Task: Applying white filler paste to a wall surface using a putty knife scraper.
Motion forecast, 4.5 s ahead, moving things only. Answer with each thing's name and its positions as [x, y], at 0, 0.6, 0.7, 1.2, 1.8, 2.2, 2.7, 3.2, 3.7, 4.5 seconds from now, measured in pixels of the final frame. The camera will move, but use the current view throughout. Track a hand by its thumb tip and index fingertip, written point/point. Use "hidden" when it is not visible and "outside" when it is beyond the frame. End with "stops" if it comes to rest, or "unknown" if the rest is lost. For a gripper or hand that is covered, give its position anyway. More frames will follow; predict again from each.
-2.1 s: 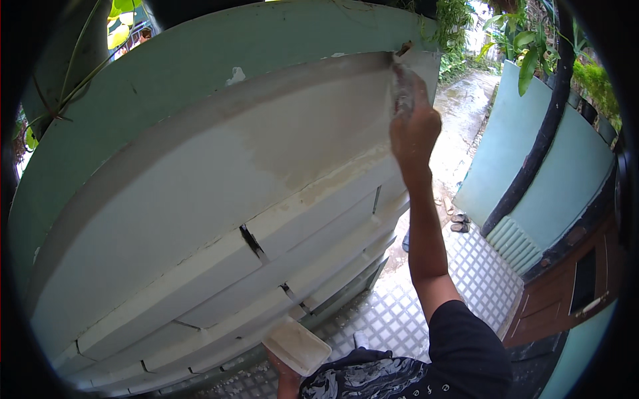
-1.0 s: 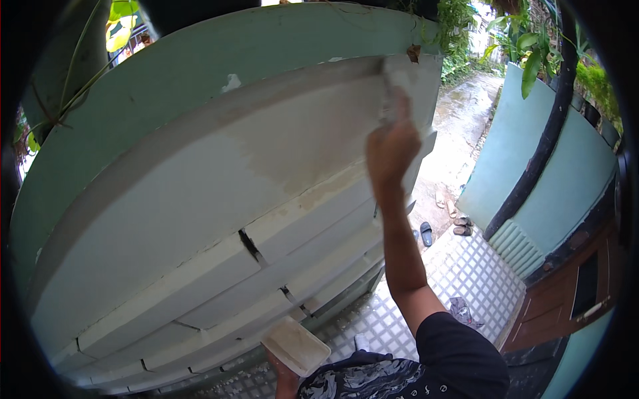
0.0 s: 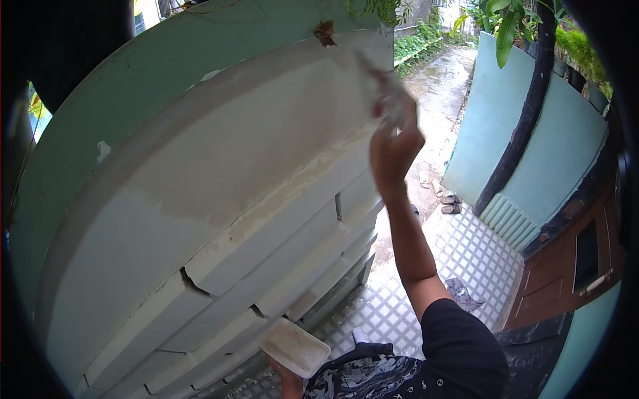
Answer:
red putty scraper: [382, 90] [383, 80] [391, 78] [292, 314] [276, 364] [263, 364] [259, 359] [270, 365] [277, 352] [294, 323]
white plastic filler tub: hidden [303, 344] [302, 346] [288, 336] [275, 347] [267, 356] [259, 366] [270, 360] [276, 354] [287, 341]
right hand: [385, 115]/[387, 90] [389, 107]/[388, 91] [397, 96]/[394, 83] [314, 305]/[300, 285] [288, 364]/[270, 351] [276, 368]/[260, 352] [275, 365]/[265, 349] [280, 369]/[274, 355] [291, 359]/[285, 342] [303, 323]/[301, 304]

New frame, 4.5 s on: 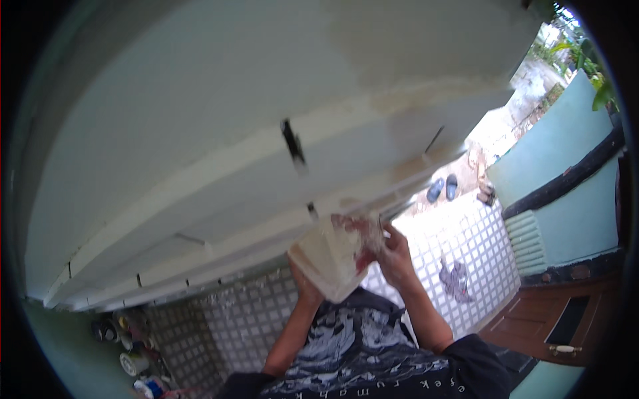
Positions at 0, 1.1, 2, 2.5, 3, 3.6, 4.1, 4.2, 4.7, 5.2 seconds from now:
red putty scraper: [357, 239] [416, 28] [458, 8] [449, 31] [473, 47] [470, 23] [380, 34] [395, 26] [434, 16] [415, 33]
white plastic filler tub: [327, 257] [285, 279] [287, 281] [290, 279] [291, 281] [293, 279] [286, 285] stops
left hand: [291, 256]/[315, 239] [247, 277]/[267, 258] [250, 283]/[268, 260] [253, 277]/[272, 256] [255, 279]/[275, 259] [255, 278]/[274, 258] [250, 284]/[268, 264] stops
right hand: [371, 242]/[370, 221] [431, 55]/[418, 30] [465, 42]/[456, 8] [466, 60]/[452, 31] [490, 71]/[483, 43] [478, 61]/[471, 36] [400, 66]/[380, 43] [410, 58]/[391, 30] [454, 54]/[445, 25] [440, 70]/[417, 42]

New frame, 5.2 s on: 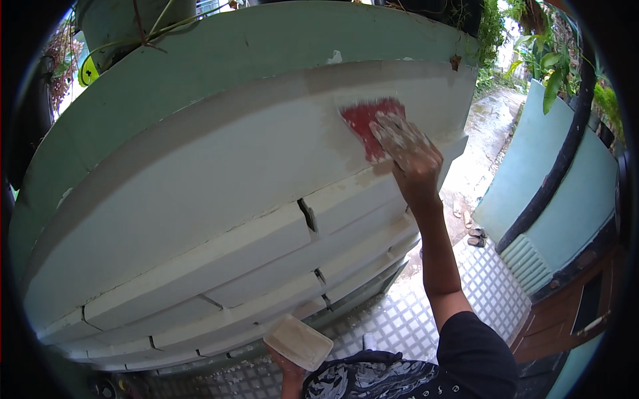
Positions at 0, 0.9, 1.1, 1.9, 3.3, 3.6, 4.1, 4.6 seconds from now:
red putty scraper: [372, 123] [381, 96] [369, 121] [367, 137] [406, 96] [440, 107] [338, 147] [278, 213]
white plastic filler tub: [299, 343] [297, 344] [299, 344] [296, 347] hidden hidden [319, 335] [310, 340]
right hand: [394, 144]/[374, 130] [408, 125]/[383, 106] [395, 137]/[370, 124] [399, 155]/[388, 139] [404, 126]/[405, 97] [439, 125]/[443, 103] [350, 171]/[344, 154] [313, 221]/[304, 197]

